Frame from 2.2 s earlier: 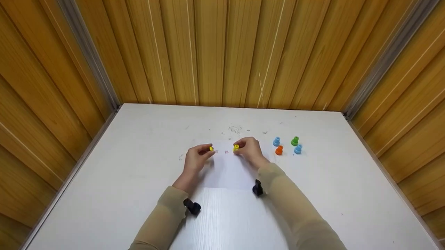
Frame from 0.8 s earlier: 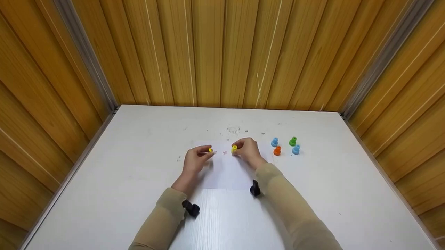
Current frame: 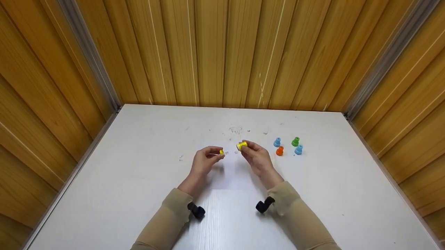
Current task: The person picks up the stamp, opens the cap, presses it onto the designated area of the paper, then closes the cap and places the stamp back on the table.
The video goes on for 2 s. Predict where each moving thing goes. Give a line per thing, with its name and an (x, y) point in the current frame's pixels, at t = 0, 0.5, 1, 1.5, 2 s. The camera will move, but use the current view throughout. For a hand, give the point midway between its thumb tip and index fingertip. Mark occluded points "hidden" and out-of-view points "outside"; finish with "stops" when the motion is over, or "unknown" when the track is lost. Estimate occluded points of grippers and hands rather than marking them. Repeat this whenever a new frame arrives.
yellow stamp: (242, 145) (234, 153) (233, 154) (241, 148) (245, 146)
yellow stamp cap: (221, 152) (227, 156) (228, 156) (237, 150) (241, 148)
left hand: (227, 154) (233, 158) (234, 159) (223, 157) (216, 168)
right hand: (246, 146) (237, 154) (236, 156) (245, 149) (249, 146)

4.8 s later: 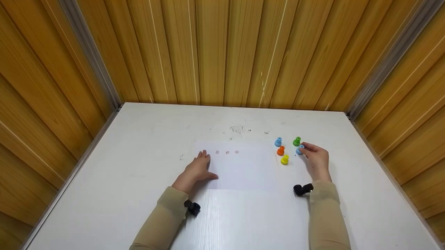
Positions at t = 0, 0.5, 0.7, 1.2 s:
light blue stamp: (300, 149) (300, 149) (300, 148) (301, 138)
light blue stamp cap: (299, 153) (298, 153) (299, 152) (298, 141)
right hand: (305, 148) (305, 148) (306, 147) (307, 138)

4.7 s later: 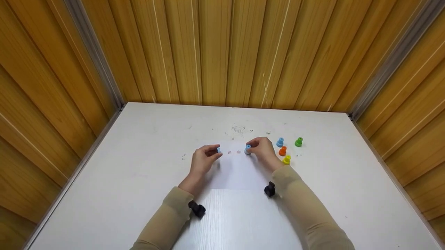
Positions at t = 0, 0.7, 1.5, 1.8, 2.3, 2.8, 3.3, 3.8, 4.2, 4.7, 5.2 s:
light blue stamp: (248, 149) (247, 149) (248, 149) (247, 150) (247, 149) (252, 141) (241, 152) stops
light blue stamp cap: (219, 149) (218, 150) (219, 149) (218, 149) (219, 149) (224, 150) (230, 157) (233, 157) stops
left hand: (224, 152) (224, 152) (224, 152) (224, 152) (225, 152) (230, 154) (235, 159) (237, 160) (238, 161) (236, 158) (219, 166)
right hand: (251, 150) (251, 153) (250, 153) (251, 154) (251, 150) (254, 142) (244, 153) stops

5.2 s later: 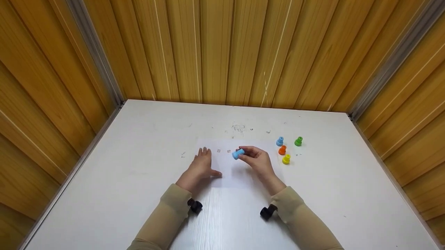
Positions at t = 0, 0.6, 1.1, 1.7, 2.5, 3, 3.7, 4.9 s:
light blue stamp: (239, 153) (253, 149) (290, 161) (291, 169) stops
light blue stamp cap: (235, 156) (249, 151) (288, 164) (289, 172) stops
right hand: (242, 154) (256, 150) (292, 163) (293, 171) (308, 147) (311, 138) (304, 141) (308, 137)

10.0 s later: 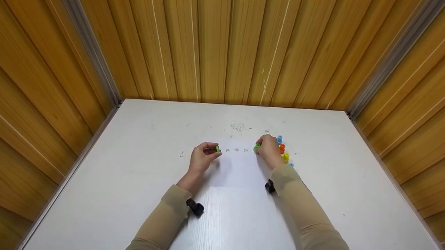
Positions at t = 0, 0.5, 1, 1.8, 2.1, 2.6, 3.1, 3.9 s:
green stamp: (257, 147) (257, 148) (261, 136) (238, 152) (238, 153) (240, 152) (258, 151) (292, 179)
green stamp cap: (218, 148) (218, 148) (222, 148) (233, 155) (233, 155) (236, 154) (254, 154) (291, 182)
left hand: (224, 152) (224, 152) (229, 152) (238, 158) (238, 159) (237, 157) (219, 165) unknown
right hand: (261, 151) (261, 151) (264, 138) (243, 153) (242, 155) (244, 153) (262, 153) (297, 181)

